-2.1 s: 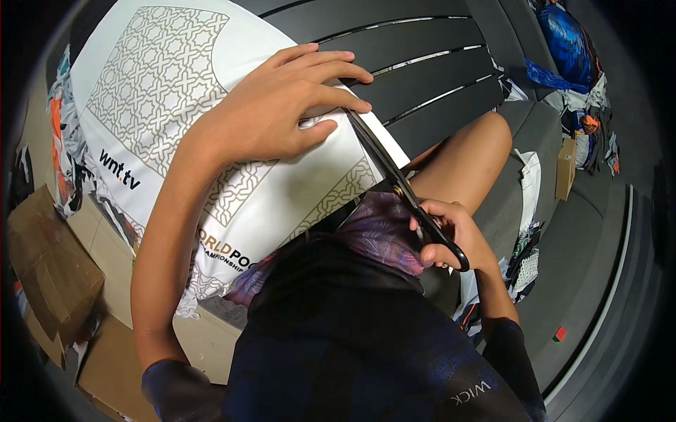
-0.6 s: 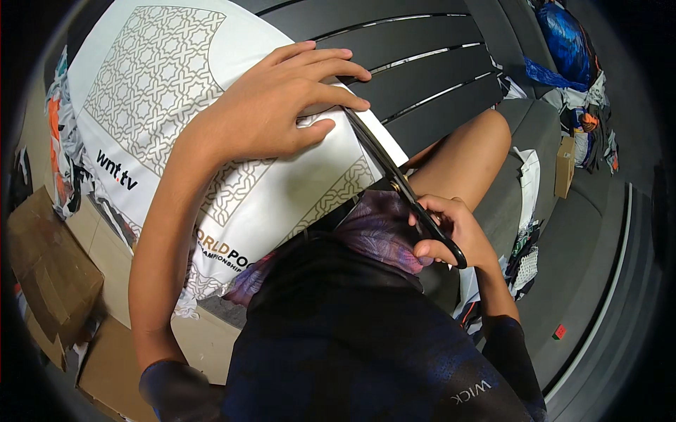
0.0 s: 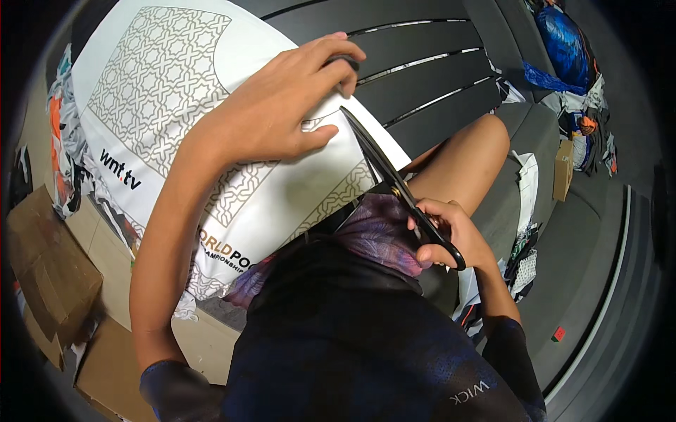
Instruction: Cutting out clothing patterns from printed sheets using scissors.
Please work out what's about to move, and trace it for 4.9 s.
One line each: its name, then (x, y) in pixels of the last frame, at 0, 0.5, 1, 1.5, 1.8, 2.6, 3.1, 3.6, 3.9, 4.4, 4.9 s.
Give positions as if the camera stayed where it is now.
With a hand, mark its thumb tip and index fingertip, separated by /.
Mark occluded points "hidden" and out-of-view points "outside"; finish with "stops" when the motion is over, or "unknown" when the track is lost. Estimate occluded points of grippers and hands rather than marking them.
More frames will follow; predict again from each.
large black tailor's scissors: (400, 190) (399, 187) (396, 182) (395, 178) (394, 186) (406, 69) (405, 72) stops
white patterned World Pool fabric sheet: (206, 148) (207, 145) (203, 146) (204, 143) (193, 124) (204, 117) (224, 256) (273, 369) (277, 195) (282, 152) (299, 133)
small white fabric offcut: hidden hidden hidden hidden hidden hidden hidden (545, 321) outside (424, 1) outside
left hand: (324, 123)/(338, 90) (326, 125)/(336, 93) (329, 126)/(362, 61) (330, 125)/(374, 42) (331, 114)/(358, 49) (325, 74)/(316, 70) (264, 145)/(267, 129) (426, 359)/(402, 298) (441, 81)/(410, 74) (411, 57)/(392, 61) (344, 46)/(330, 67)
right hand: (412, 261)/(414, 228) (406, 253)/(413, 227) (408, 250)/(412, 221) (400, 243)/(407, 219) (400, 243)/(399, 228) (395, 125)/(413, 84) (431, 141)/(397, 152) unknown

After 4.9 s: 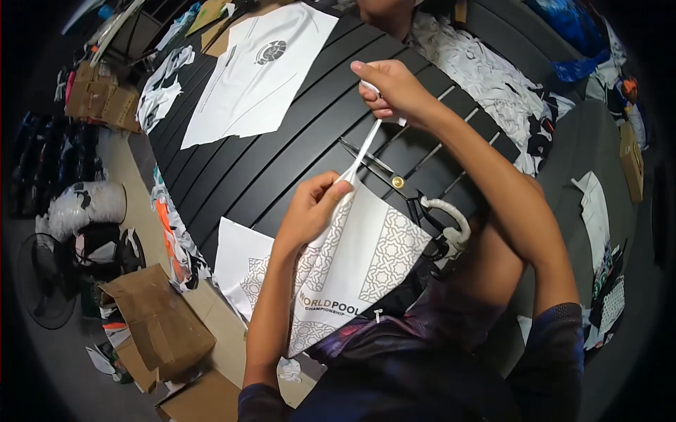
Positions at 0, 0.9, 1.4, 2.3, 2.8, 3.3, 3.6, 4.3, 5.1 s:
white patterned World Pool fabric sheet: (327, 258) (322, 251) (315, 253) (319, 254) (318, 256) (319, 254) (320, 253) (319, 247) (319, 246)
small white fabric offcut: (376, 109) (361, 98) (367, 110) (376, 144) (373, 134) (379, 143) (382, 142) (390, 148) (387, 136)
left hand: (347, 184)/(347, 200) (326, 146)/(321, 145) (332, 147)/(327, 145) (342, 167)/(343, 152) (342, 165)/(344, 146) (343, 158)/(339, 148) (344, 146)/(338, 142) (346, 131)/(346, 123) (343, 139)/(337, 139)
right hand: (350, 60)/(369, 85) (348, 64)/(359, 90) (348, 73)/(363, 100) (361, 145)/(369, 142) (356, 129)/(364, 127) (363, 135)/(368, 132) (365, 136)/(372, 137) (371, 140)/(386, 140) (372, 135)/(376, 140)

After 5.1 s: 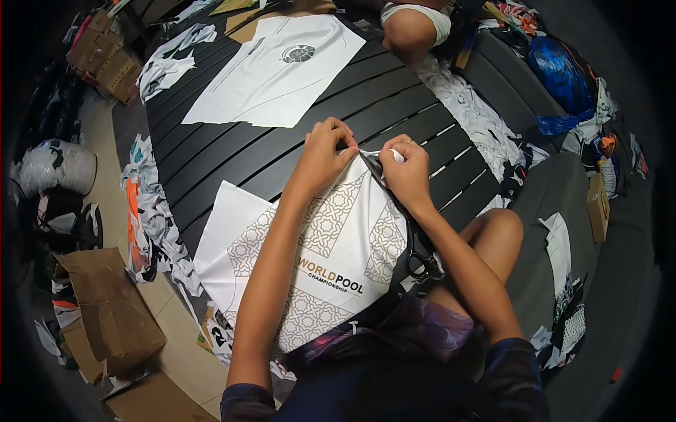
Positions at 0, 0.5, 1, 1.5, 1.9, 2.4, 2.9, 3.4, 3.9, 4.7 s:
small white fabric offcut: (396, 156) (394, 160) (391, 161) (390, 161) (391, 159) (394, 163) (395, 167) (397, 165) (404, 161) (442, 146)
left hand: (354, 151)/(348, 150) (355, 162)/(349, 157) (360, 157)/(361, 142) (359, 160)/(360, 153) (360, 159)/(362, 153) (361, 159)/(365, 151) (362, 158)/(365, 150) (361, 158)/(361, 151) (363, 141)/(369, 122) (350, 126)/(357, 116)
right hand: (383, 152)/(384, 157) (382, 156)/(385, 159) (378, 156)/(376, 151) (379, 156)/(377, 155) (379, 156)/(378, 156) (382, 157)/(382, 163) (383, 159)/(386, 170) (385, 159)/(389, 172) (388, 155)/(389, 170) (422, 135)/(424, 145)

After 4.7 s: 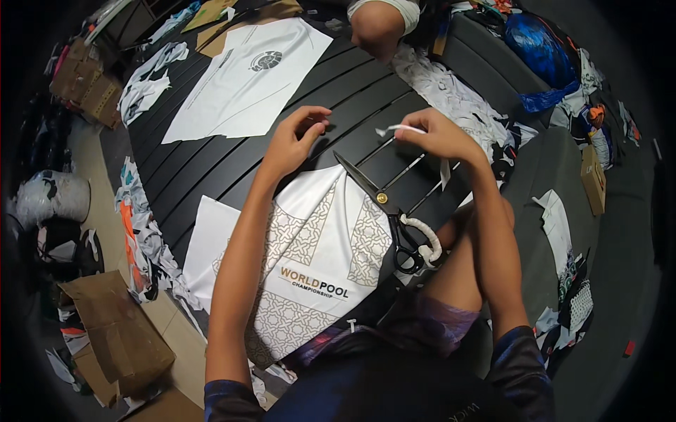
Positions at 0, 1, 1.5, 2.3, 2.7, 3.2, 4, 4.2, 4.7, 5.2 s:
large black tailor's scissors: (383, 199) (383, 199) (383, 199) (383, 199) (383, 199) (383, 199) (385, 207) (391, 205) (400, 176) (400, 176)
white patterned World Pool fabric sheet: (296, 258) (296, 258) (296, 258) (296, 258) (296, 258) (296, 258) (296, 258) (287, 260) (268, 261) (254, 216)
small white fabric offcut: (417, 135) (350, 93) (358, 99) (345, 108) (363, 125) hidden hidden hidden hidden hidden
left hand: (321, 126)/(328, 116) (338, 135)/(331, 123) (336, 132)/(333, 122) (335, 140)/(329, 133) (334, 135)/(331, 133) (330, 135)/(330, 131) (279, 146)/(280, 145) (218, 237)/(210, 218) (196, 210)/(192, 208) (243, 60)/(246, 46)
right hand: (395, 126)/(400, 136) (347, 71)/(336, 77) (354, 69)/(339, 77) (349, 84)/(336, 92) (370, 117)/(368, 127) (375, 139)/(370, 123) (350, 181)/(349, 157) (358, 176)/(355, 151) (306, 228)/(282, 194) (296, 268)/(282, 227)

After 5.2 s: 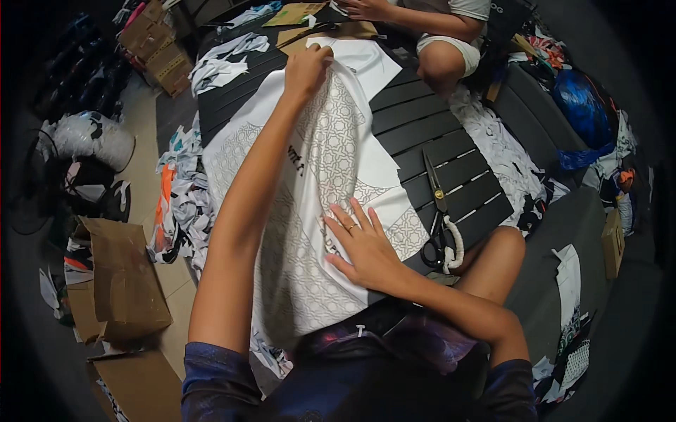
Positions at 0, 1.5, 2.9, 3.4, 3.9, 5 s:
white patterned World Pool fabric sheet: (308, 200) (318, 222) (357, 175) (358, 189) (358, 189) (319, 199)
left hand: (323, 68)/(328, 56) (224, 182)/(221, 161) (225, 172)/(225, 88) unknown
right hand: (330, 257)/(328, 218) (361, 160)/(366, 132) (406, 122)/(408, 106) (414, 132)/(416, 120) (413, 152)/(411, 143) (447, 258)/(457, 221)

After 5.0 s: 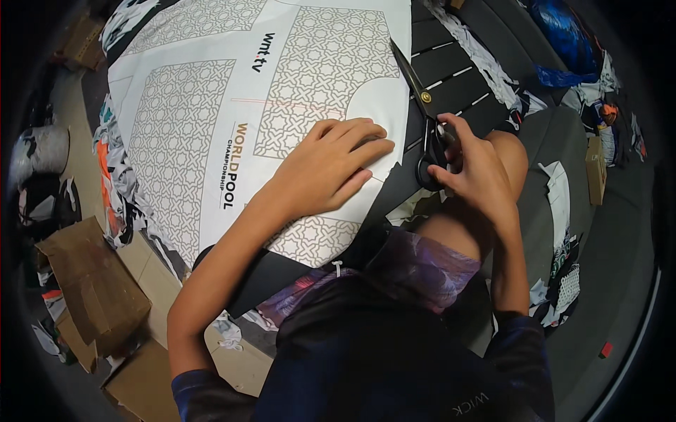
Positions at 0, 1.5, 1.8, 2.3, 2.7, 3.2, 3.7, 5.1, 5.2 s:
large black tailor's scissors: (427, 100) hidden (643, 229) (528, 148) (536, 188) (465, 129) (426, 134) (478, 200) (479, 210)
white patterned World Pool fabric sheet: (254, 116) (249, 106) (249, 106) (249, 106) (249, 106) (249, 106) (249, 106) (266, 140) (269, 148)
left hand: (368, 172)/(386, 149) (406, 66)/(377, 27) (91, 170)/(91, 151) (275, 310)/(272, 312) (262, 278)/(263, 279) (219, 233)/(222, 233) (232, 253)/(236, 254) (358, 164)/(374, 130) (362, 171)/(384, 126)

